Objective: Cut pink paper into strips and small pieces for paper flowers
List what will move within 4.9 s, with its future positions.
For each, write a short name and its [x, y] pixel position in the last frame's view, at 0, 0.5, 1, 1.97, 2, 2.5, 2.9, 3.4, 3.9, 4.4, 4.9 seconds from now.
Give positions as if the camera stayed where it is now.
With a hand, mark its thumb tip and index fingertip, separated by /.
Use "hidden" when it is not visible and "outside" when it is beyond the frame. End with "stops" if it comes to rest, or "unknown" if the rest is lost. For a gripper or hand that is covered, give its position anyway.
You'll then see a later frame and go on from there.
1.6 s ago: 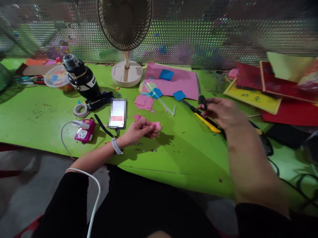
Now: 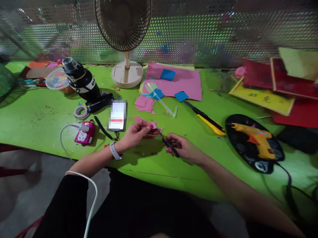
black scissors: [167, 141] [167, 141] [167, 140] [168, 141] [168, 141] [168, 141] [169, 141] [171, 140] [202, 95] [196, 95] [195, 97]
small folded pink paper petal: [153, 126] [153, 126] [154, 126] [155, 130] [155, 130] [155, 132] [155, 131] [154, 131] [155, 130] [156, 135] [152, 131]
left hand: [153, 126]/[149, 129] [153, 127]/[149, 130] [154, 126]/[150, 129] [155, 129]/[150, 131] [155, 129]/[150, 131] [156, 131]/[152, 133] [156, 128]/[151, 131] [155, 128]/[150, 131] [152, 123]/[154, 132] [156, 133]/[156, 132] [155, 132]/[151, 127]
right hand: [162, 151]/[165, 146] [163, 149]/[166, 146] [164, 147]/[168, 146] [166, 147]/[171, 148] [166, 147]/[171, 148] [167, 148]/[170, 148] [167, 148]/[171, 149] [167, 148]/[173, 146] [199, 94]/[200, 103] [194, 100]/[200, 101] [149, 132]/[150, 132]

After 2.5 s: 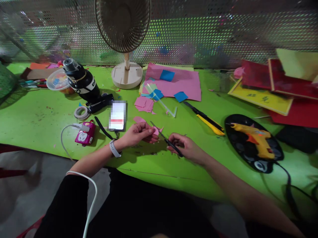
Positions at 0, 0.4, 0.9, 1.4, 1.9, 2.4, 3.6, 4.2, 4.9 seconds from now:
black scissors: [168, 141] [169, 141] [171, 139] [202, 96] [195, 95] stops
small folded pink paper petal: [155, 132] [155, 131] [154, 131] [155, 130] [156, 136] [151, 131] [166, 117] [142, 118] [144, 118]
left hand: [156, 131]/[152, 133] [156, 128]/[151, 131] [155, 128]/[150, 131] [152, 123]/[153, 132] [156, 133]/[155, 132] [154, 132]/[151, 127] [138, 126]/[143, 121] stops
right hand: [166, 148]/[170, 148] [167, 148]/[171, 149] [167, 148]/[173, 146] [198, 95]/[199, 103] [193, 101]/[199, 101] [148, 132]/[150, 132] [168, 118]/[170, 119] [139, 119]/[140, 120] [144, 109]/[144, 100]

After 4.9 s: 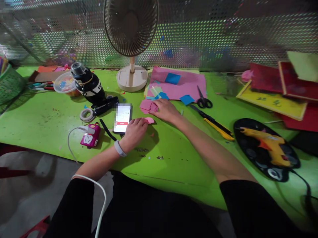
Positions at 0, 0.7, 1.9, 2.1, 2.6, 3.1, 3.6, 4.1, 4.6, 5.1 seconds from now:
pink paper square: [152, 106] [151, 97] [157, 133] [158, 132] [159, 134] [159, 135] [163, 131] [163, 135] [161, 131] [162, 132]
left hand: [144, 127]/[147, 123] [148, 128]/[149, 124] [165, 140]/[166, 135] [165, 137]/[167, 136] [166, 138]/[168, 137] [167, 138]/[169, 137] [164, 134]/[163, 134] [165, 136]/[161, 138] [166, 135]/[159, 139] [161, 129]/[158, 133]
right hand: [149, 112]/[150, 102] [157, 103]/[153, 102] [165, 136]/[165, 134] [165, 137]/[165, 136] [165, 135]/[167, 134] [165, 135]/[168, 132] [168, 131]/[171, 134] [166, 136]/[169, 140] [166, 138]/[168, 142] [166, 139]/[167, 143]

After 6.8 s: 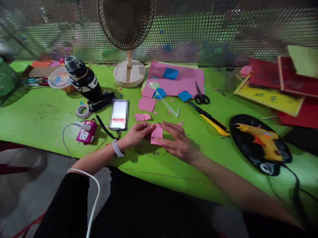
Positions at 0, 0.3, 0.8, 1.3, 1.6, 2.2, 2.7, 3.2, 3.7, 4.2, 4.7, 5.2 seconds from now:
black scissors: [200, 95] [200, 95] [200, 95] [200, 95] [200, 95] [200, 95] [200, 95] [200, 95] [200, 95] [188, 112] [172, 134] [171, 142]
pink paper square: [157, 134] [160, 130] [161, 133] [161, 133] [160, 132] [160, 135] [161, 133] [157, 128] [158, 129] [155, 127] [153, 122] [155, 126]
left hand: [158, 126]/[154, 132] [161, 132]/[160, 136] [163, 139]/[166, 138] [163, 136]/[165, 138] [162, 135]/[164, 138] [164, 142]/[160, 144] [163, 140]/[160, 143] [161, 131]/[158, 134] [159, 129]/[155, 133] [159, 128]/[155, 130] [156, 124]/[152, 127] [159, 130]/[158, 132]
right hand: [160, 143]/[154, 141] [162, 138]/[158, 137] [162, 133]/[163, 132] [162, 134]/[162, 133] [161, 133]/[162, 133] [160, 134]/[162, 139] [159, 135]/[156, 126] [159, 132]/[154, 125] [198, 97]/[204, 100] unknown

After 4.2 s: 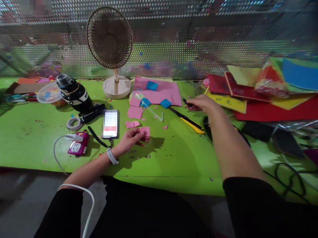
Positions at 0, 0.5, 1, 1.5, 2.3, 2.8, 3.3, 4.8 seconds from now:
black scissors: [170, 117] [159, 137] [159, 145] [165, 131] [174, 102] [177, 102] stops
pink paper square: [145, 132] [142, 128] [144, 131] [147, 140] [154, 117] [160, 119] hidden [158, 128]
left hand: [147, 133]/[145, 136] [144, 129]/[142, 133] [148, 134]/[148, 137] [152, 142]/[150, 145] [158, 118]/[154, 125] [167, 120]/[161, 128] unknown

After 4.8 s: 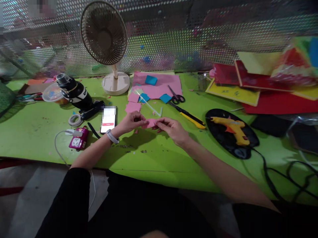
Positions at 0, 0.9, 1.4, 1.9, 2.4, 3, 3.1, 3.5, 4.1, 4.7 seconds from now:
pink paper square: [153, 123] [152, 123] [151, 124] [152, 124] [152, 131] [152, 130] [152, 128] [151, 128] [151, 129] [153, 138]
rounded pink paper petal: hidden [149, 123] [149, 123] [151, 124] [150, 131] [150, 129] [151, 128] [150, 128] [149, 129] [151, 138]
pink paper scrap: [186, 137] [186, 137] [186, 137] [186, 137] [172, 132] [233, 124] hidden hidden hidden hidden
left hand: [148, 122]/[145, 124] [151, 124]/[148, 125] [151, 126]/[148, 128] [150, 124]/[146, 126] [150, 132]/[146, 133] [149, 131]/[145, 132] [150, 130]/[146, 130] [148, 130]/[145, 131] [148, 131]/[144, 132] [151, 139]/[148, 139]
right hand: [155, 125]/[153, 125] [154, 125]/[155, 126] [154, 125]/[154, 127] [162, 123]/[161, 125] [169, 129]/[169, 130] [223, 119]/[225, 120] [236, 126]/[241, 127] [207, 118]/[214, 116] [165, 126]/[162, 125] [152, 116]/[152, 118]

